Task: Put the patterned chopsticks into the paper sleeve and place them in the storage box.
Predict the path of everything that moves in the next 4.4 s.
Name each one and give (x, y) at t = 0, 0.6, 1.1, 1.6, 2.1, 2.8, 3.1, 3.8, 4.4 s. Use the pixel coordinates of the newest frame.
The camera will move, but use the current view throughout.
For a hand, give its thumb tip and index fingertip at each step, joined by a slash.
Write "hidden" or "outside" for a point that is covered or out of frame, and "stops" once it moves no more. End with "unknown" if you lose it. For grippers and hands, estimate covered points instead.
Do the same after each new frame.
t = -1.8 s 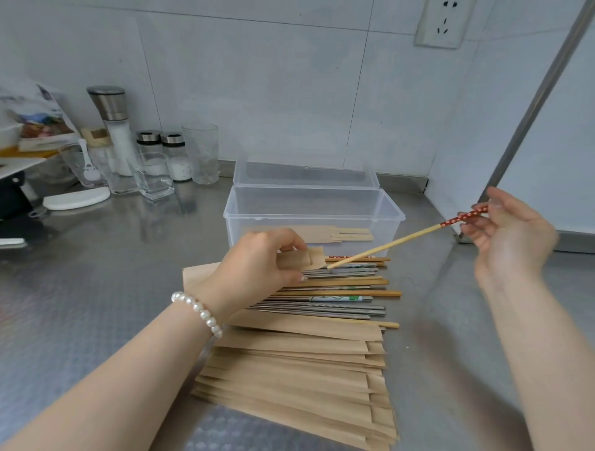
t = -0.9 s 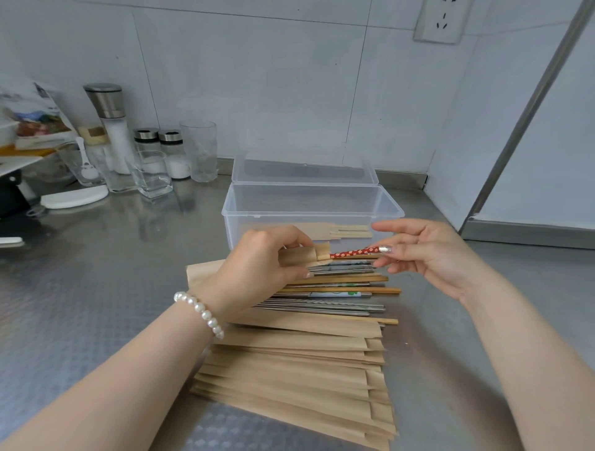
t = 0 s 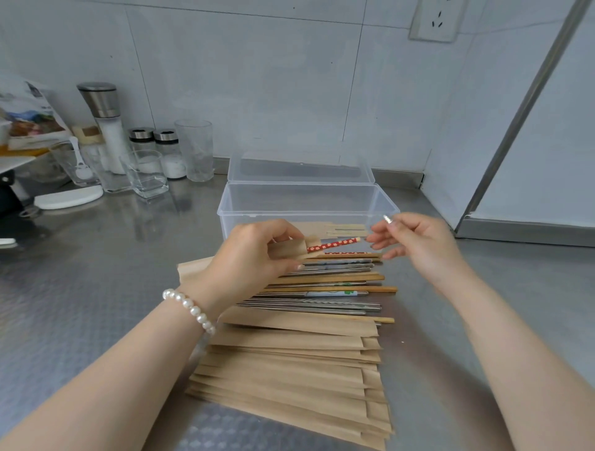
brown paper sleeve: (284, 249) (283, 250) (286, 258) (286, 261) (283, 259) (288, 260) (291, 264) (301, 236) (331, 178)
red-patterned wooden chopstick: (330, 245) (326, 247) (329, 256) (330, 260) (327, 257) (332, 260) (337, 263) (377, 240) (413, 197)
red-patterned wooden chopstick: hidden (339, 257) (342, 267) (321, 225) (395, 232) (343, 252) (339, 257) (377, 234) (414, 192)
left hand: (301, 266)/(302, 239) (298, 265)/(299, 240) (302, 273)/(305, 248) (303, 276)/(304, 252) (301, 274)/(303, 248) (306, 276)/(308, 247) (307, 278)/(310, 248) (268, 186)/(271, 212) (211, 169)/(262, 198)
right hand: (384, 221)/(371, 227) (363, 254)/(347, 249) (355, 266)/(358, 268) (383, 223)/(377, 229) (474, 192)/(462, 215) (367, 217)/(349, 252) (357, 222)/(335, 261) (383, 213)/(402, 248) (430, 180)/(421, 182)

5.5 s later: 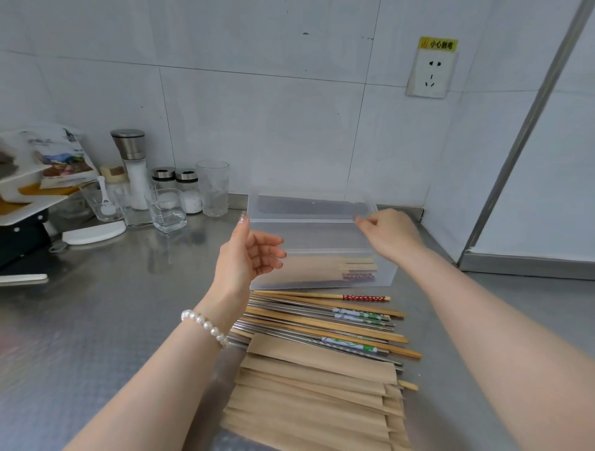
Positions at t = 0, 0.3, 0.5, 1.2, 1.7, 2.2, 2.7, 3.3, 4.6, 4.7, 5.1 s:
brown paper sleeve: (322, 358) (322, 358) (324, 364) (346, 364) (328, 313) (331, 299) (325, 305) (311, 299) (307, 294) stops
red-patterned wooden chopstick: (342, 297) (342, 297) (342, 297) (342, 297) (342, 297) hidden hidden (356, 297) (411, 267) (411, 267) (395, 270)
left hand: (246, 218)/(283, 244) (341, 314)/(330, 306) (354, 361)/(349, 339) (355, 378)/(353, 349) (338, 320)/(339, 314) (351, 317)/(345, 294) (345, 321)/(345, 296) (324, 309)/(325, 290) stops
right hand: (357, 212)/(368, 238) (386, 228)/(389, 247) (371, 269)/(378, 285) (387, 389)/(381, 362) (356, 318)/(362, 318) (355, 303)/(351, 302) (353, 312)/(348, 294) (374, 293)/(368, 290) (487, 232)/(472, 248) (486, 232)/(472, 247) (458, 230)/(451, 244)

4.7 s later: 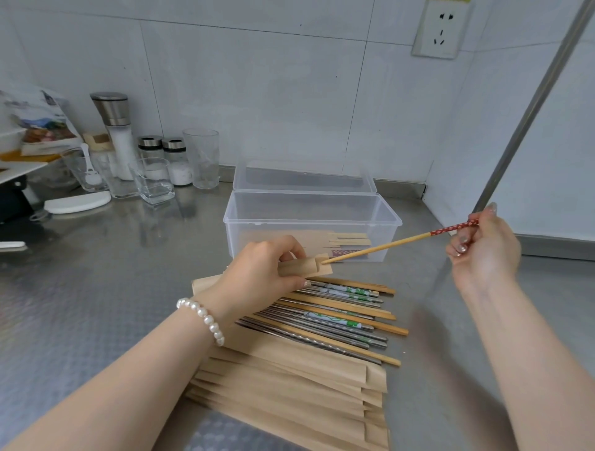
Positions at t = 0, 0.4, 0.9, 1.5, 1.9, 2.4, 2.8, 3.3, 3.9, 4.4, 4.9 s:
brown paper sleeve: (292, 268) (289, 267) (290, 267) (285, 276) (285, 277) (278, 263) (274, 261) (277, 261) (277, 262) (284, 269) (284, 270)
red-patterned wooden chopstick: (404, 242) (386, 244) (366, 246) (352, 254) (325, 274) (316, 253) (313, 249) (314, 250) (316, 252) (321, 260) (321, 260)
left hand: (310, 281)/(306, 258) (308, 280)/(307, 259) (311, 279)/(310, 249) (297, 258)/(300, 247) (302, 261)/(305, 252) (285, 247)/(289, 245) (279, 243)/(285, 241) (281, 244)/(286, 242) (282, 246)/(287, 244) (286, 255)/(292, 254) (288, 256)/(292, 255)
right hand: (489, 205)/(472, 220) (458, 203)/(449, 217) (425, 209)/(419, 219) (388, 234)/(387, 242) (345, 272)/(341, 272) (377, 244)/(360, 245) (388, 241)/(370, 239) (365, 268)/(344, 264) (359, 283)/(360, 282) (363, 276)/(362, 276) (361, 281)/(363, 280)

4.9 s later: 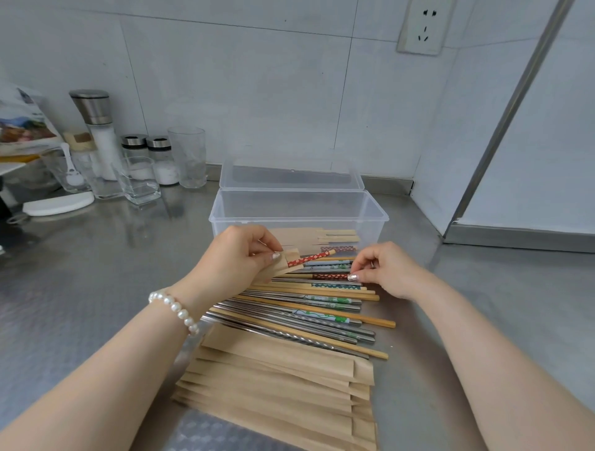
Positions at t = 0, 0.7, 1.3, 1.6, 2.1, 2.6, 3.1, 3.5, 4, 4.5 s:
brown paper sleeve: (271, 268) (270, 268) (271, 271) (269, 272) (269, 269) (271, 272) (275, 277) (274, 273) (300, 194) (282, 223)
red-patterned wooden chopstick: (309, 258) (309, 258) (314, 262) (312, 262) (310, 258) (313, 263) (316, 270) (318, 267) (384, 209) (335, 211)
red-patterned wooden chopstick: (324, 276) (368, 214) (379, 234) (372, 235) (365, 236) (326, 254) (317, 265) (318, 262) (384, 205) (334, 207)
left hand: (275, 254)/(279, 253) (276, 253)/(280, 254) (280, 256)/(285, 256) (280, 255)/(285, 256) (281, 251)/(283, 252) (285, 254)/(287, 253) (289, 258)/(292, 255) (291, 256)/(294, 252) (249, 207)/(256, 194) (242, 212)/(253, 201)
right hand: (350, 277)/(351, 276) (448, 186)/(442, 194) (461, 189)/(447, 207) (453, 189)/(442, 207) (440, 189)/(435, 210) (349, 234)/(351, 260) (332, 251)/(335, 274) (335, 251)/(330, 249) (408, 202)/(405, 187) (348, 190)/(345, 177)

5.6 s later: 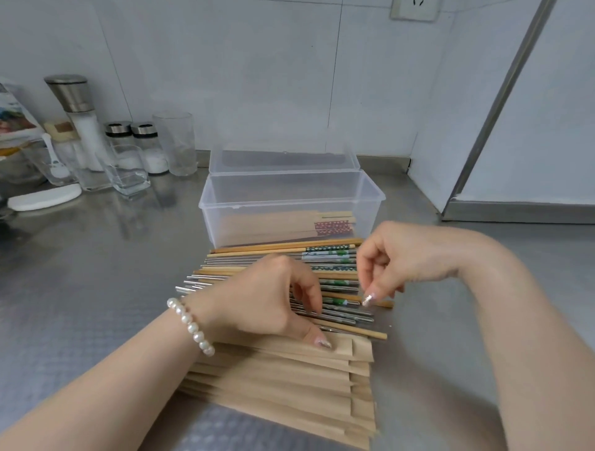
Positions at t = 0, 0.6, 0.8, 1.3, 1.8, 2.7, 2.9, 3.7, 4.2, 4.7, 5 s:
brown paper sleeve: (290, 342) (324, 333) (311, 315) (294, 265) (270, 238) (273, 250) (273, 247) (271, 242) (267, 240) (270, 242) (274, 246)
green-patterned wooden chopstick: (327, 269) (327, 269) (327, 269) (327, 269) (327, 269) (323, 269) (322, 266) (373, 210) (384, 202) (359, 216) (327, 235)
left hand: (334, 344)/(322, 312) (337, 355)/(329, 328) (332, 327)/(323, 311) (318, 282)/(319, 252) (293, 247)/(292, 226) (290, 259)/(292, 239) (291, 256)/(290, 236) (289, 250)/(286, 231) (285, 246)/(282, 228) (287, 248)/(285, 228) (294, 253)/(292, 232)
right hand: (364, 304)/(368, 294) (356, 345)/(364, 329) (339, 325)/(346, 319) (327, 273)/(324, 269) (347, 237)/(351, 237) (341, 270)/(339, 268) (339, 267)/(341, 265) (450, 160)/(441, 181) (470, 157)/(456, 181) (406, 175)/(403, 195) (349, 215)/(352, 227)

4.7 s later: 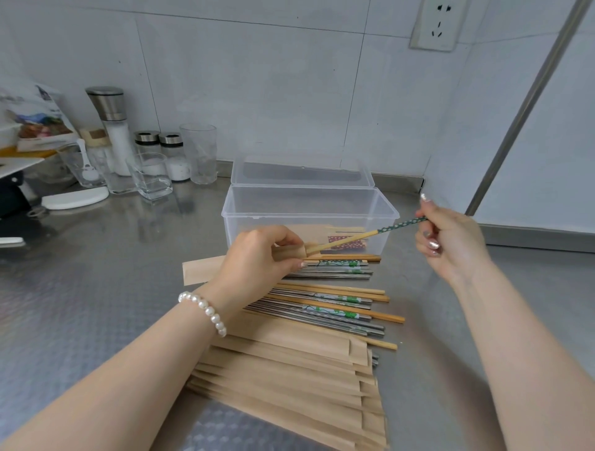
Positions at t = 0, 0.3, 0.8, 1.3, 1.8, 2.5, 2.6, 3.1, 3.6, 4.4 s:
green-patterned wooden chopstick: (374, 232) (343, 248) (327, 257) (325, 252) (327, 257) (326, 260) (325, 258) (323, 252) (323, 252) (326, 262)
green-patterned wooden chopstick: (334, 263) (334, 263) (334, 263) (335, 263) (337, 271) (319, 233) (328, 221) (380, 229) (352, 236) (327, 257)
right hand: (421, 195)/(417, 214) (364, 231)/(366, 243) (341, 242)/(341, 250) (362, 259)/(354, 260) (362, 270)/(359, 269) (385, 231)/(382, 226) (399, 214)/(398, 209) (452, 201)/(451, 199) (400, 222)/(396, 220) (348, 255)/(342, 250)

